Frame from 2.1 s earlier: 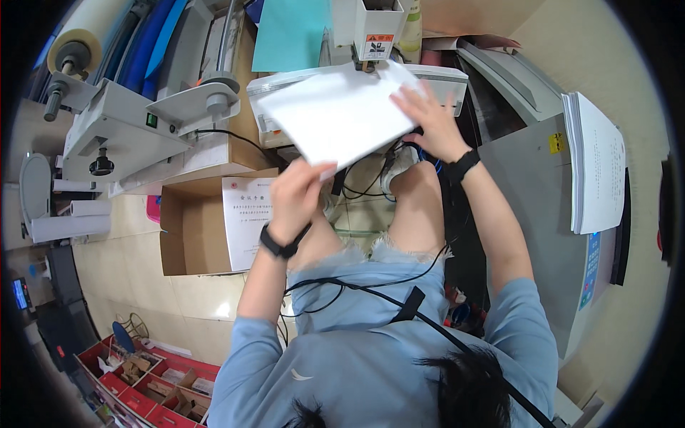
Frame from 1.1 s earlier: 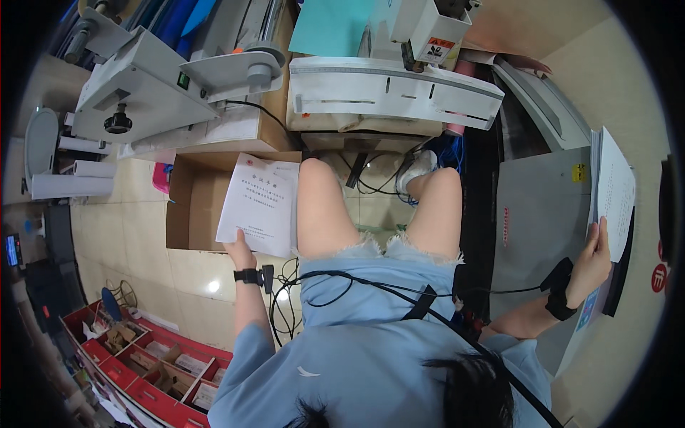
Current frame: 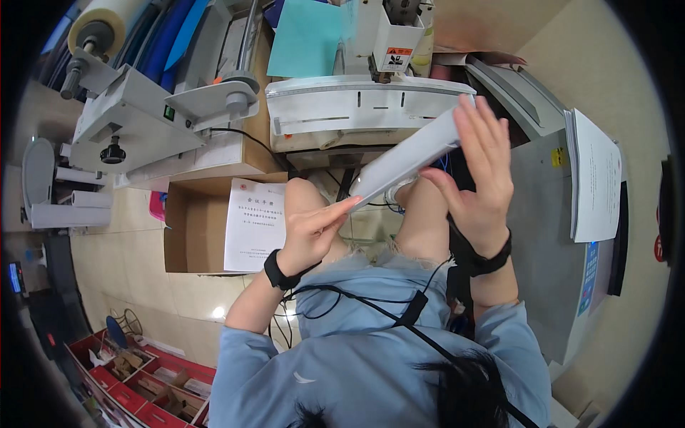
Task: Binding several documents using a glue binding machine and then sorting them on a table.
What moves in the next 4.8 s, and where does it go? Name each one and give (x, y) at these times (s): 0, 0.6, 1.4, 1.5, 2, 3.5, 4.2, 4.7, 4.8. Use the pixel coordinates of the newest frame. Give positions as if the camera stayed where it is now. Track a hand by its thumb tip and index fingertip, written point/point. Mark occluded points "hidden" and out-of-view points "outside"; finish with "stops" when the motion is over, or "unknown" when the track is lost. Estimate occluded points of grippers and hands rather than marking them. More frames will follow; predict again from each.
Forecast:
white printed booklet: (256, 225) (256, 225) (260, 225) (258, 223) (258, 201) stops
white printed booklet: (409, 157) (425, 169) (423, 166) (431, 169) (419, 164) (348, 110) stops
left hand: (338, 218)/(351, 198) (338, 219)/(340, 203) (242, 249)/(225, 237) (232, 247)/(224, 237) (302, 200)/(309, 186) (355, 101)/(345, 80) (349, 98)/(345, 77) (352, 101)/(351, 80) (342, 99)/(337, 79)
right hand: (428, 170)/(447, 120) (414, 190)/(433, 172) (494, 179)/(487, 179) (499, 174)/(491, 177) (499, 174)/(490, 175) (419, 88)/(412, 91) (399, 100)/(404, 87) (397, 102)/(395, 82) (396, 103)/(395, 82)

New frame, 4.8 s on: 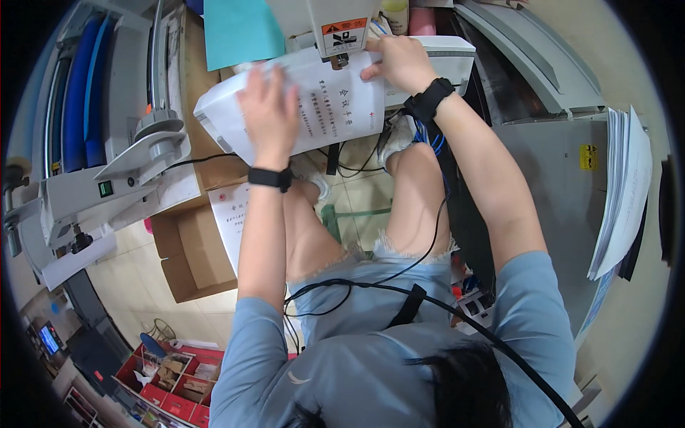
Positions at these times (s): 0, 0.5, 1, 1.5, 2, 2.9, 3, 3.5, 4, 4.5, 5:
white printed booklet: (305, 105) (317, 100) (367, 90) (378, 90) (376, 90) (238, 212) (217, 228) (244, 223) (241, 230) stops
white printed booklet: (627, 193) (627, 193) (627, 193) (627, 193) (627, 193) (627, 193) (627, 193) (604, 215) (329, 276) (347, 258) (402, 242)
left hand: (293, 90)/(279, 66) (242, 100)/(214, 98) (302, 88)/(274, 71) (316, 82)/(304, 62) (321, 79)/(306, 57) (192, 262)/(195, 256) (192, 277)/(196, 269) (223, 251)/(224, 257) (269, 246)/(294, 223) (324, 274)/(320, 258) (323, 259)/(327, 255)
right hand: (367, 75)/(362, 47) (377, 74)/(378, 43) (397, 70)/(396, 37) (374, 85)/(376, 40) (375, 79)/(379, 37) (581, 276)/(613, 264) (613, 258)/(638, 252) (599, 323)/(613, 298) (384, 348)/(362, 348) (365, 288)/(371, 297) (382, 332)/(411, 319)

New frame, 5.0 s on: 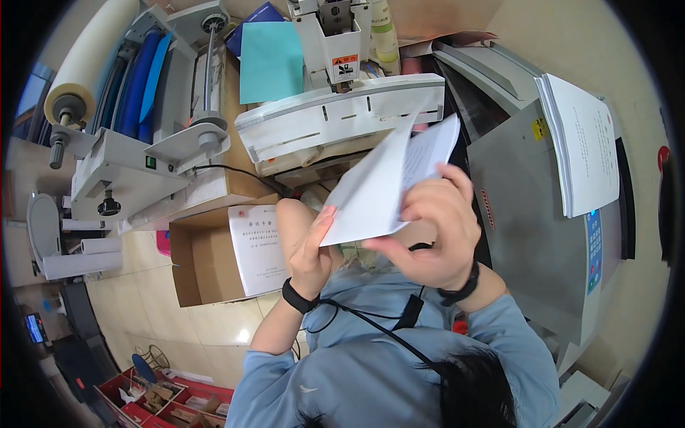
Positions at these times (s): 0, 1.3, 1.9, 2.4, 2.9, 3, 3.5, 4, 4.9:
white printed booklet: (385, 182) (414, 113) (322, 123) (317, 128) (317, 125) (315, 124) (318, 126) (336, 122) (376, 114)
left hand: (328, 232)/(332, 215) (361, 122)/(360, 114) (314, 121)/(296, 103) (327, 121)/(317, 97) (318, 120)/(313, 98) (317, 121)/(312, 99) (309, 121)/(300, 99) (289, 119)/(272, 111) (319, 107)/(313, 98)
right hand: (375, 243)/(392, 208) (500, 128)/(490, 129) (396, 97)/(388, 100) (382, 90)/(389, 93) (367, 107)/(373, 95) (366, 108)/(368, 91) (364, 107)/(370, 92) (380, 105)/(379, 79) (380, 116)/(372, 81)

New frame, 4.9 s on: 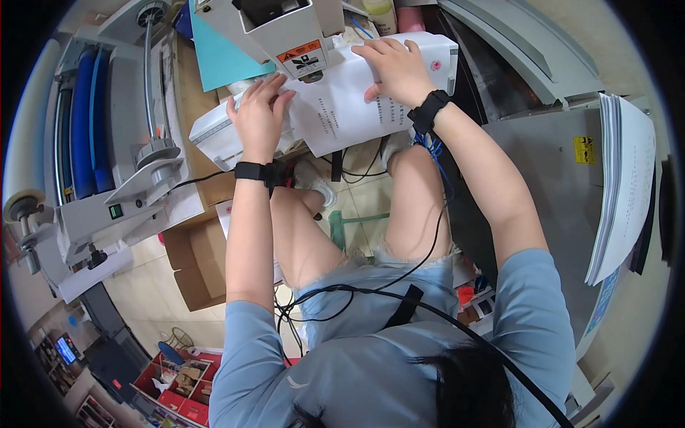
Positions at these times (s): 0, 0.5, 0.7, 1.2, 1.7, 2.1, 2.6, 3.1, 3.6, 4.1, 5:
white printed booklet: (364, 96) (354, 100) (350, 85) (237, 264) (254, 239) (240, 245) stops
white printed booklet: (628, 187) (628, 187) (628, 187) (628, 187) (480, 256) (294, 249) (344, 263) (385, 211) (435, 118) (314, 106) (295, 120)
left hand: (289, 94)/(281, 82) (296, 103)/(283, 87) (301, 137)/(296, 117) (217, 298)/(214, 286) (240, 248)/(225, 236) (272, 261)/(259, 227) (302, 265)/(291, 270) (340, 242)/(327, 225) (344, 122)/(336, 104) (256, 118)/(242, 110) (291, 107)/(275, 84)
right hand: (371, 92)/(357, 48) (368, 76)/(364, 56) (373, 101)/(370, 101) (588, 236)/(621, 226) (467, 388)/(483, 390) (387, 359)/(359, 335) (313, 304)/(314, 327) (447, 308)/(455, 286) (526, 156)/(513, 146) (417, 72)/(411, 70) (350, 84)/(354, 61)

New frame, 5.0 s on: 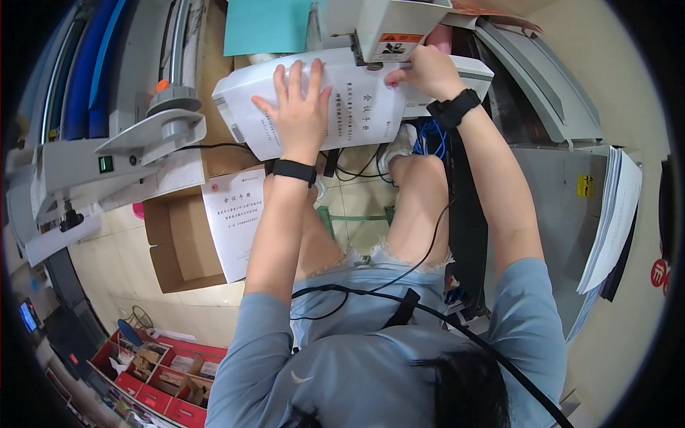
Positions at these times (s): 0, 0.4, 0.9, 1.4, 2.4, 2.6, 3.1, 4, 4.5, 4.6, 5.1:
white printed booklet: (326, 105) (324, 105) (331, 105) (392, 99) (394, 98) (395, 97) (395, 96) (216, 258) (244, 231) (237, 230) (237, 230)
white printed booklet: (614, 219) (614, 219) (614, 219) (614, 219) (614, 219) (614, 219) (614, 219) (614, 219) (516, 277) (394, 303) (375, 268)
left hand: (329, 90)/(321, 63) (319, 91)/(309, 64) (260, 93)/(228, 88) (325, 85)/(310, 67) (347, 74)/(336, 55) (348, 73)/(337, 54) (351, 71)/(339, 51) (182, 292)/(176, 287) (228, 254)/(219, 236) (237, 235)/(292, 230) (325, 258)/(330, 253)
right hand: (391, 83)/(398, 63) (387, 82)/(398, 63) (400, 84)/(405, 56) (410, 85)/(419, 53) (408, 88)/(410, 49) (408, 89)/(409, 48) (409, 89)/(410, 47) (575, 251)/(607, 243) (487, 372)/(495, 368) (421, 377)/(416, 376) (372, 302)/(390, 319)

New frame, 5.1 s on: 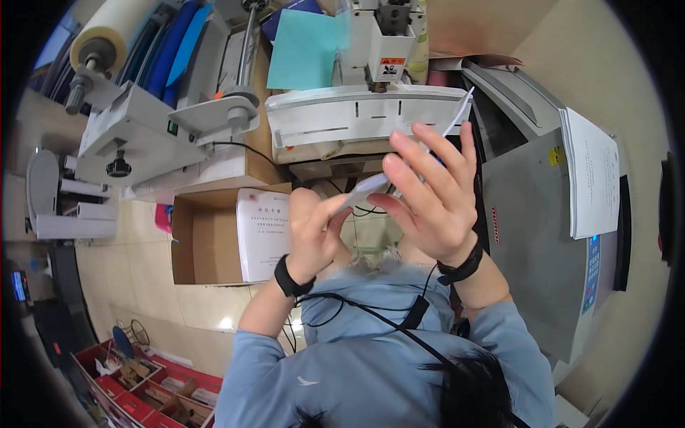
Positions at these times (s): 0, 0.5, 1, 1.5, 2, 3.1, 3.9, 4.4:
white printed booklet: (380, 182) (436, 155) (439, 160) (479, 135) (399, 112) (344, 124) (347, 123) (399, 121)
left hand: (342, 212)/(347, 197) (372, 208)/(374, 193) (377, 204)/(381, 189) (397, 123)/(390, 105) (339, 114)/(335, 107) (341, 117)/(340, 93) (298, 108)/(275, 98) (354, 111)/(345, 92)
right hand: (379, 199)/(388, 160) (405, 191)/(416, 169) (415, 199)/(432, 182) (530, 190)/(527, 186) (483, 131)/(474, 128) (392, 110)/(398, 95) (394, 109)/(395, 86) (421, 112)/(425, 86)

